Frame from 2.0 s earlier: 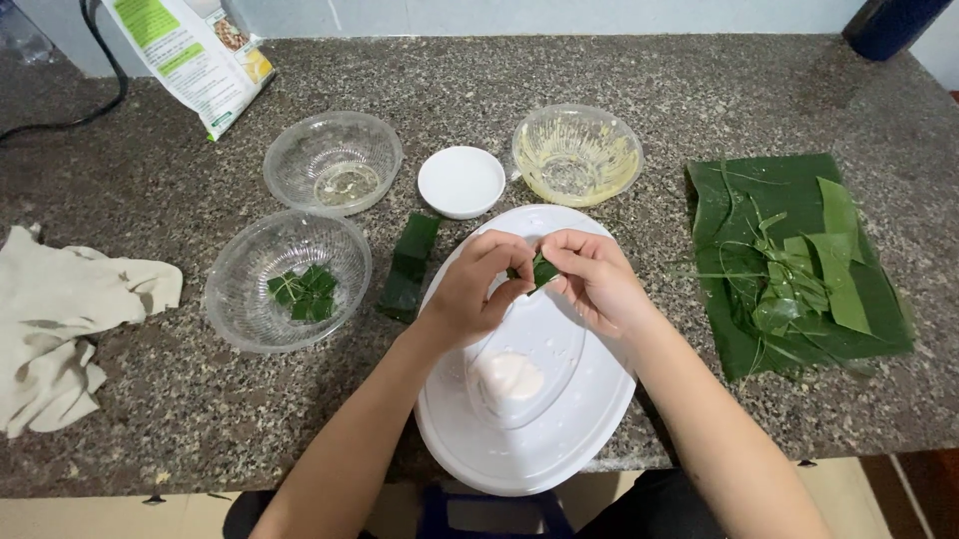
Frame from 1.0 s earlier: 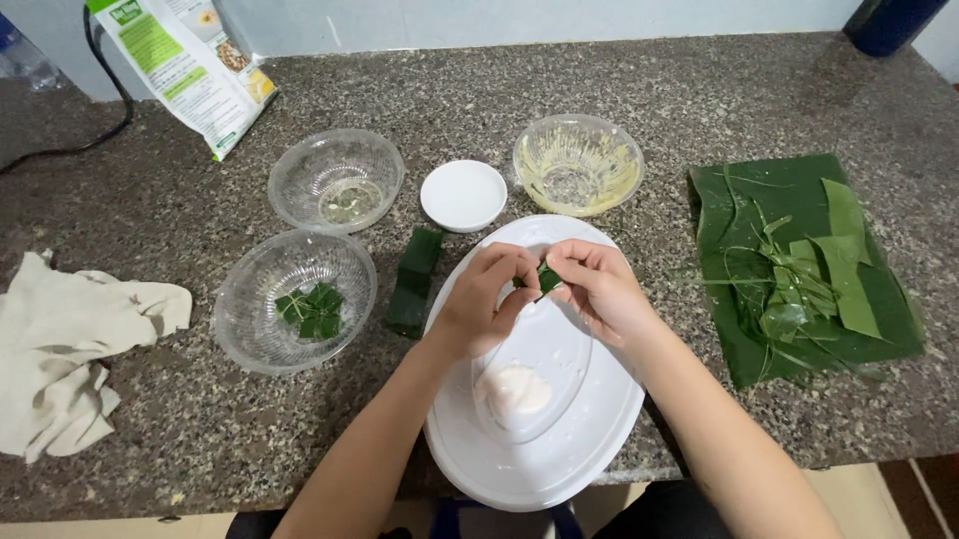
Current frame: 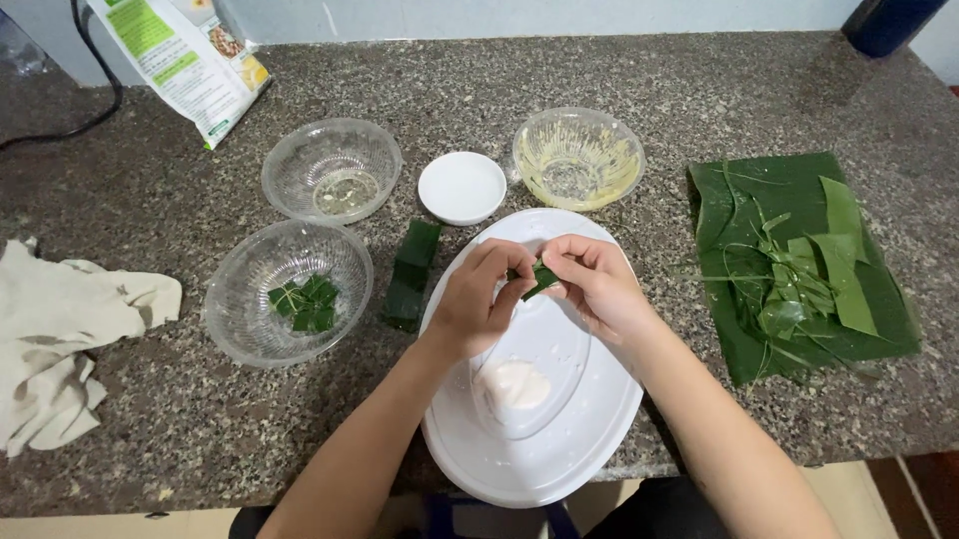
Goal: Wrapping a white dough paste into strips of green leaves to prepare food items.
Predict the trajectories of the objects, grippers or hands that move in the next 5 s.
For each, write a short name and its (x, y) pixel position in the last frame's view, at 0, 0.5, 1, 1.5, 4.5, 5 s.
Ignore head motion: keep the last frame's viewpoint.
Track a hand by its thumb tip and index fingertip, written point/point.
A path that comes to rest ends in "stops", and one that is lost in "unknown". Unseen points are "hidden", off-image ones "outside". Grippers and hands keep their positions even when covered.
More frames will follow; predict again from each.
small folded green leaf packet: (541, 277) (528, 281) (535, 281) (532, 282) (516, 283) (516, 277)
left hand: (532, 276)/(526, 285) (524, 267)/(522, 275) (528, 271)/(526, 282) (531, 275)/(526, 273) (520, 269)/(521, 266) (520, 266)/(523, 264)
right hand: (550, 253)/(544, 259) (535, 262)/(533, 266) (543, 256)/(538, 263) (542, 256)/(539, 258) (413, 508)/(395, 503) unknown

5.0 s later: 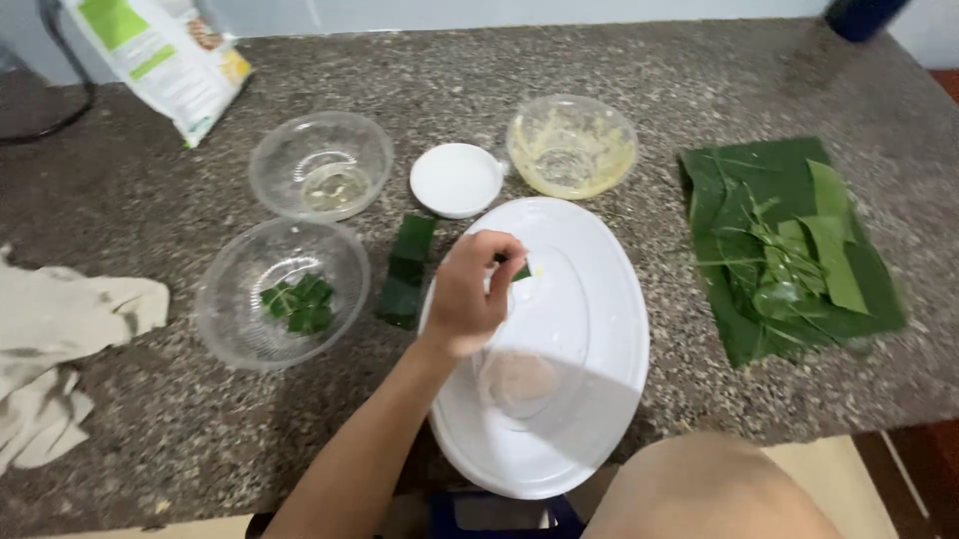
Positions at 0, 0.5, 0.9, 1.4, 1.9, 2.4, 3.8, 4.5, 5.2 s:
left hand: (522, 257)/(523, 255) (519, 267)/(517, 256) (506, 252)/(499, 247) (508, 256)/(498, 247) (503, 255)/(492, 248) (498, 250)/(480, 265) (521, 265)/(503, 243) (516, 262)/(492, 232) (513, 263)/(490, 233)

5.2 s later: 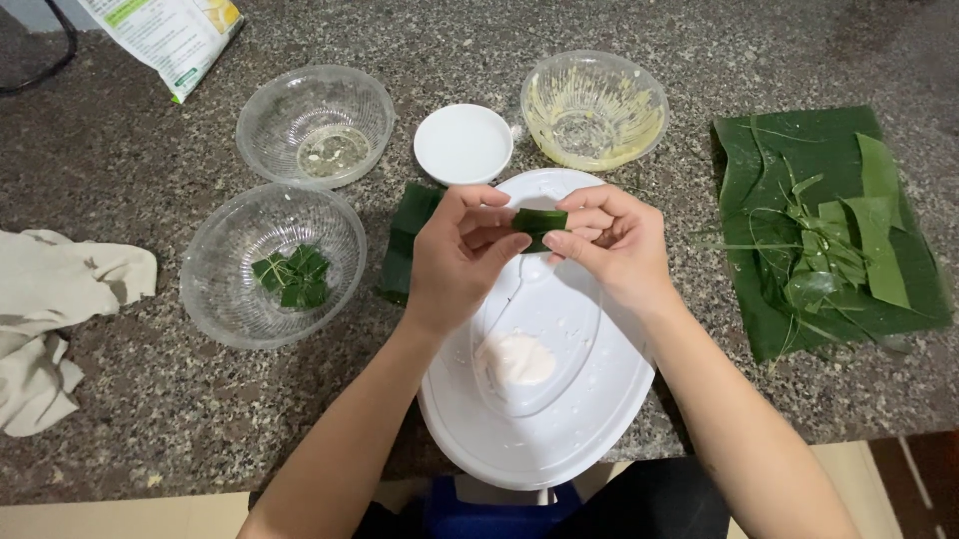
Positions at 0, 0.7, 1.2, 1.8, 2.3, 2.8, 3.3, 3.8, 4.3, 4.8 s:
small folded green leaf packet: (538, 226) (534, 225) (528, 224) (532, 226) (533, 226) (524, 227) (524, 237) (524, 238) (523, 246) (524, 246)
left hand: (529, 237)/(504, 202) (520, 236)/(502, 213) (514, 229)/(505, 204) (522, 242)/(519, 208) (522, 243)/(523, 206) (518, 239)/(517, 210) (515, 238)/(519, 224) stops
right hand: (553, 240)/(565, 206) (548, 238)/(558, 208) (551, 226)/(569, 189) (540, 240)/(541, 208) (536, 238)/(537, 210) (523, 246)/(527, 203) (525, 245)/(531, 218) (530, 247)/(535, 228) (537, 245)/(537, 230) (539, 238)/(537, 224)

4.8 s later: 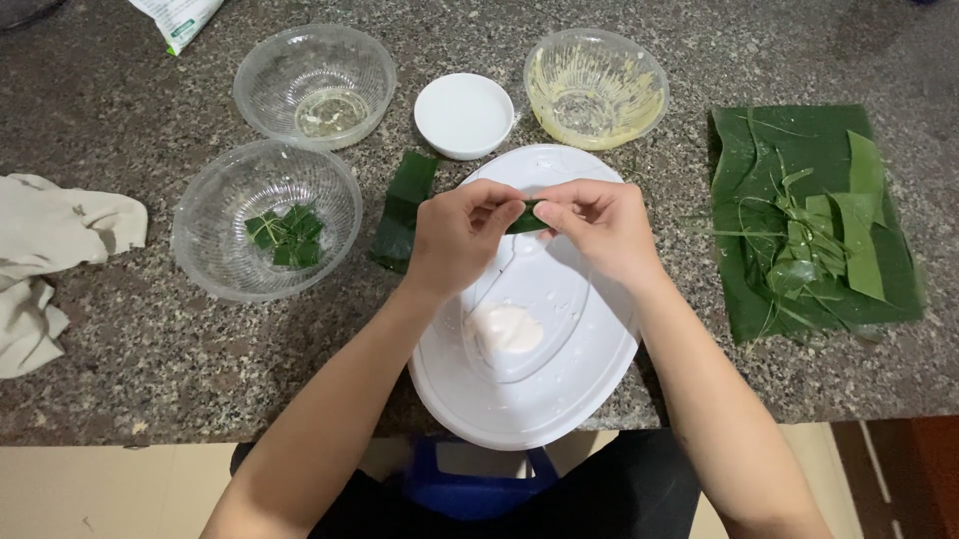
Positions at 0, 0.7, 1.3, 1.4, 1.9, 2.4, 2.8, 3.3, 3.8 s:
small folded green leaf packet: (526, 217) (516, 195) (464, 176) (460, 173) (463, 174) (359, 158) hidden hidden hidden
left hand: (519, 204)/(520, 201) (503, 183)/(510, 181) (447, 157)/(464, 152) (441, 155)/(459, 147) (446, 156)/(463, 146) (348, 126)/(339, 145) (255, 209)/(272, 170) (271, 158)/(260, 140) (384, 151)/(384, 140)
right hand: (541, 210)/(540, 196) (605, 167)/(554, 145) (524, 310)/(487, 232) (512, 325)/(476, 269) (512, 340)/(469, 291) (511, 286)/(500, 265) (503, 296)/(469, 281) (500, 295)/(499, 282) (509, 299)/(514, 286)

